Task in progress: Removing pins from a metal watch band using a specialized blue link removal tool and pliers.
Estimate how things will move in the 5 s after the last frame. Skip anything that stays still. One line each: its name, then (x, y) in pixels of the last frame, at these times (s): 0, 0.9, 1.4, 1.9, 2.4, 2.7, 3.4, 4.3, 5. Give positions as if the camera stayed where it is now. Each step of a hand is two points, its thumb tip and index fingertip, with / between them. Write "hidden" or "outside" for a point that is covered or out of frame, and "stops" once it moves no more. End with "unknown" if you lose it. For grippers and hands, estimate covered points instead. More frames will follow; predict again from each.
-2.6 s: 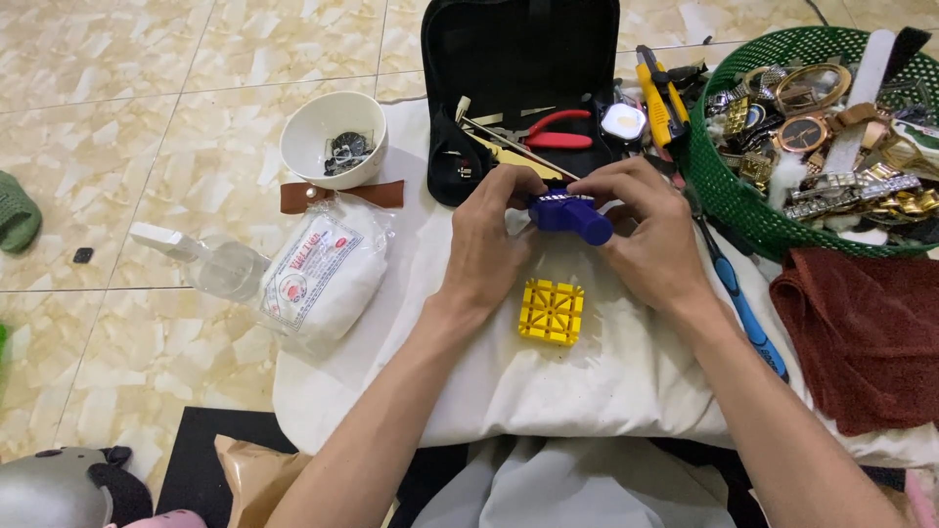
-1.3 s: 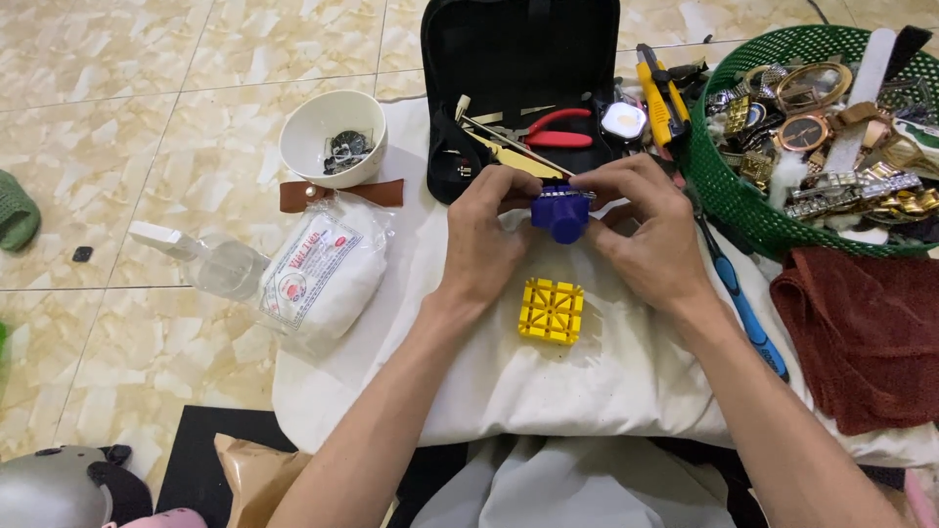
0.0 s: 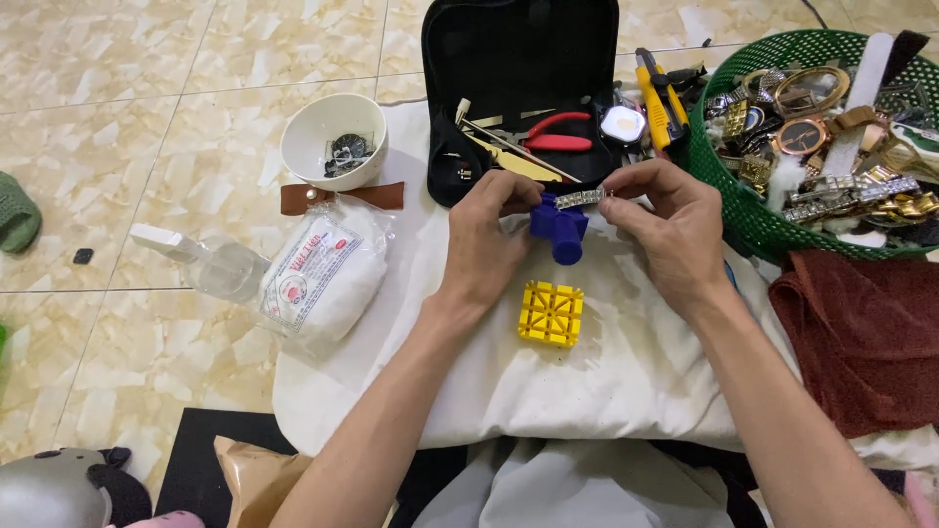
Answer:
blue link removal tool: (560, 227) (565, 225) (563, 226) (573, 239) (570, 232) (572, 241) (578, 249) (570, 216) (582, 216)
silver metal watch band: (575, 198) (572, 203) (573, 199) (590, 202) (577, 210) (569, 215) hidden (537, 205) (547, 201)
left hand: (538, 222)/(542, 195) (531, 222)/(557, 195) (532, 222)/(557, 199) (539, 231)/(558, 186) (542, 227)/(566, 183) (548, 227)/(566, 184) (545, 235)/(567, 205) (545, 232)/(554, 197) (550, 228)/(559, 193)
right hand: (600, 208)/(607, 187) (603, 194)/(602, 178) (601, 198)/(602, 188) (605, 186)/(621, 171) (588, 199)/(578, 183) (572, 214)/(580, 189) (583, 224)/(581, 186) (598, 225)/(579, 181) (569, 237)/(576, 200)

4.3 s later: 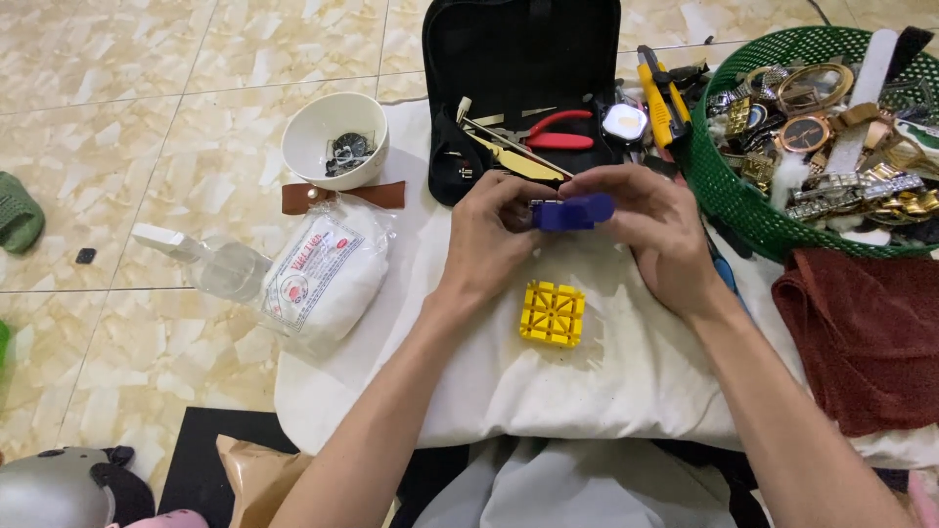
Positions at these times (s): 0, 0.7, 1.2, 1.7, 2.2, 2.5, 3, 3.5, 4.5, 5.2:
blue link removal tool: (569, 214) (581, 214) (582, 212) (565, 214) (568, 193) (596, 195) (587, 200) (583, 194) (589, 196) (569, 201)
silver metal watch band: (537, 204) (546, 200) (534, 207) (539, 195) (533, 187) (564, 192) (555, 205) (551, 192) (553, 197) (538, 186)
left hand: (545, 231)/(554, 196) (550, 226)/(558, 191) (546, 222)/(557, 190) (539, 217)/(552, 188) (541, 211)/(540, 180) (567, 211)/(563, 187) (571, 220)/(556, 162) (561, 212)/(545, 165) (565, 208)/(541, 156) (545, 195)/(532, 183)
right hand: (597, 223)/(578, 179) (569, 236)/(575, 198) (572, 233)/(579, 197) (570, 221)/(578, 198) (600, 184)/(593, 189) (595, 187)/(612, 188) (586, 201)/(602, 196) (583, 187)/(593, 189) (622, 178)/(603, 180) (588, 210)/(595, 206)

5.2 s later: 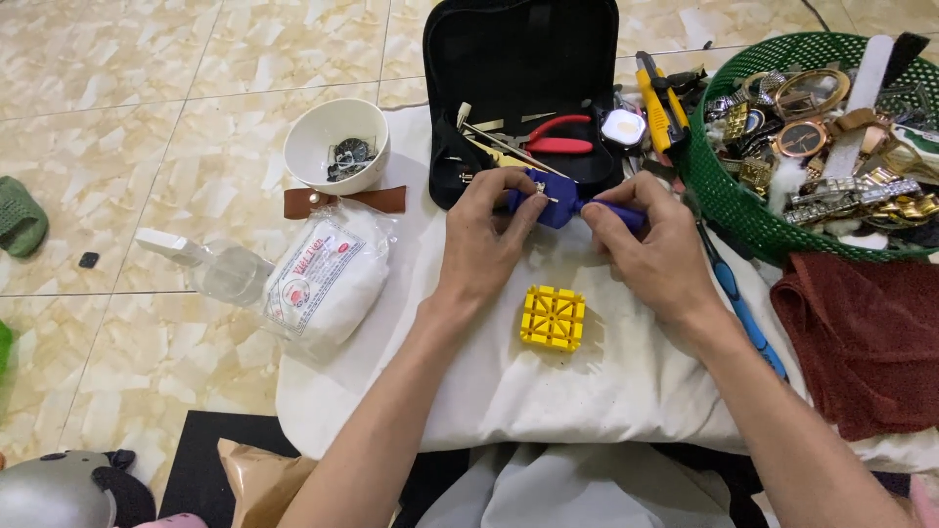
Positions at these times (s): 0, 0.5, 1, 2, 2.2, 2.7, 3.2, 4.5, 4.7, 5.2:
right hand: (588, 213)/(595, 209) (588, 206)/(596, 203) (580, 222)/(597, 194) (570, 224)/(593, 221) (569, 222)/(591, 225) (572, 220)/(593, 238) (567, 220)/(591, 221) (569, 225)/(604, 247) (569, 222)/(602, 251) (569, 225)/(597, 249)

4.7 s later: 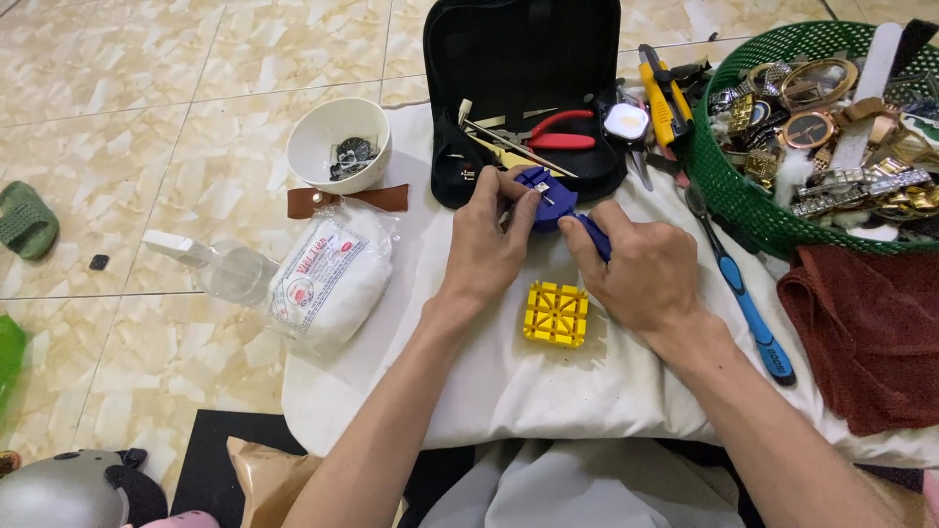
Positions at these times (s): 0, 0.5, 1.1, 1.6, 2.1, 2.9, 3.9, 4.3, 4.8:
left hand: (537, 197)/(527, 193) (535, 195)/(528, 193) (537, 194)/(532, 191) (536, 194)/(531, 189) (528, 177)/(523, 179) (525, 175)/(520, 182) (519, 172)/(515, 183) (520, 175)/(516, 181) (515, 179)/(516, 167)
right hand: (570, 218)/(603, 247) (570, 221)/(598, 245) (575, 216)/(596, 243) (578, 208)/(599, 260) (560, 214)/(580, 214) (564, 208)/(575, 172) stops

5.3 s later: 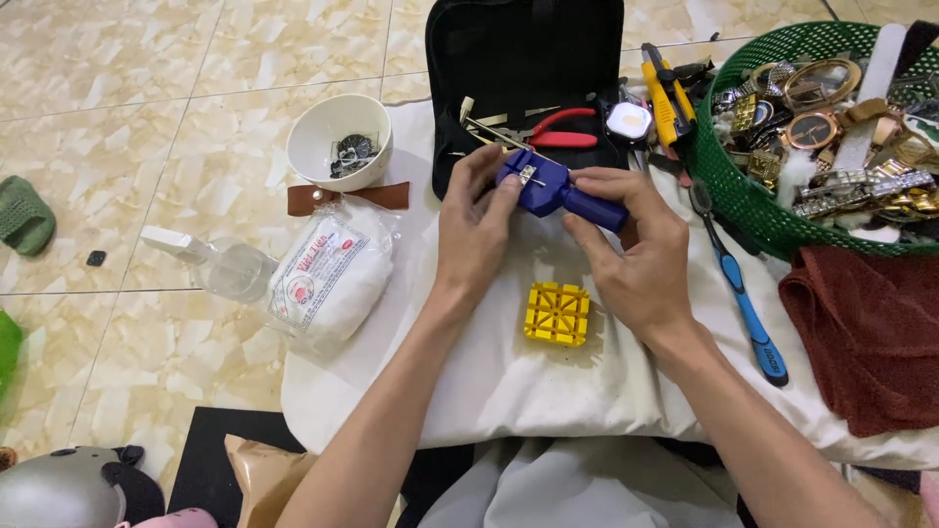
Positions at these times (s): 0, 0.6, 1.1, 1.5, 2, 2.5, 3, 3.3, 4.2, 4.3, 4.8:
silver metal watch band: (525, 175) (522, 187) (518, 186) (520, 185) (531, 195) (526, 197) (516, 194) (513, 194) (512, 194) (512, 194) (520, 195)
left hand: (516, 176)/(497, 147) (553, 208)/(514, 140) (553, 207)/(514, 139) (556, 205)/(510, 139) (567, 219)/(517, 157) (566, 219)/(517, 152) (558, 213)/(503, 155) (553, 212)/(500, 155) (552, 213)/(499, 154) (552, 212)/(500, 155) (559, 214)/(504, 156)
right hand: (561, 217)/(572, 182) (569, 211)/(583, 199) (574, 196)/(574, 213) (578, 198)/(579, 213) (580, 220)/(602, 226) (572, 232)/(587, 244) (571, 221)/(575, 206) (568, 222)/(566, 217) (565, 205)/(564, 224) (568, 199)/(570, 230) (588, 239)/(593, 205)

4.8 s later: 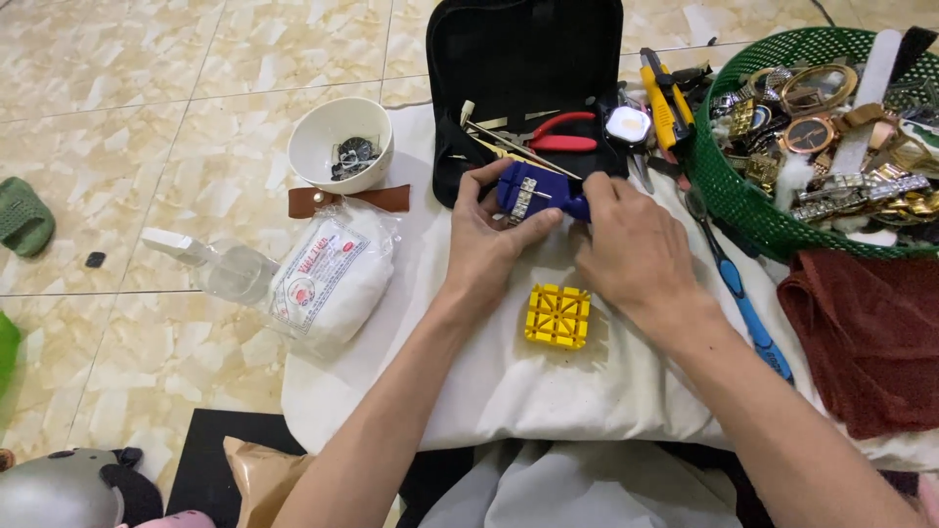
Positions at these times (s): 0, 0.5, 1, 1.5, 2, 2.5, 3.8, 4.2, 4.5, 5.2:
right hand: (590, 241)/(594, 208) (586, 243)/(602, 253) (582, 229)/(595, 220) (574, 232)/(600, 255) (581, 227)/(588, 261) (576, 227)/(578, 215) (577, 213)/(578, 187) (575, 220)/(576, 192) (591, 226)/(573, 225) (584, 224)/(567, 217)

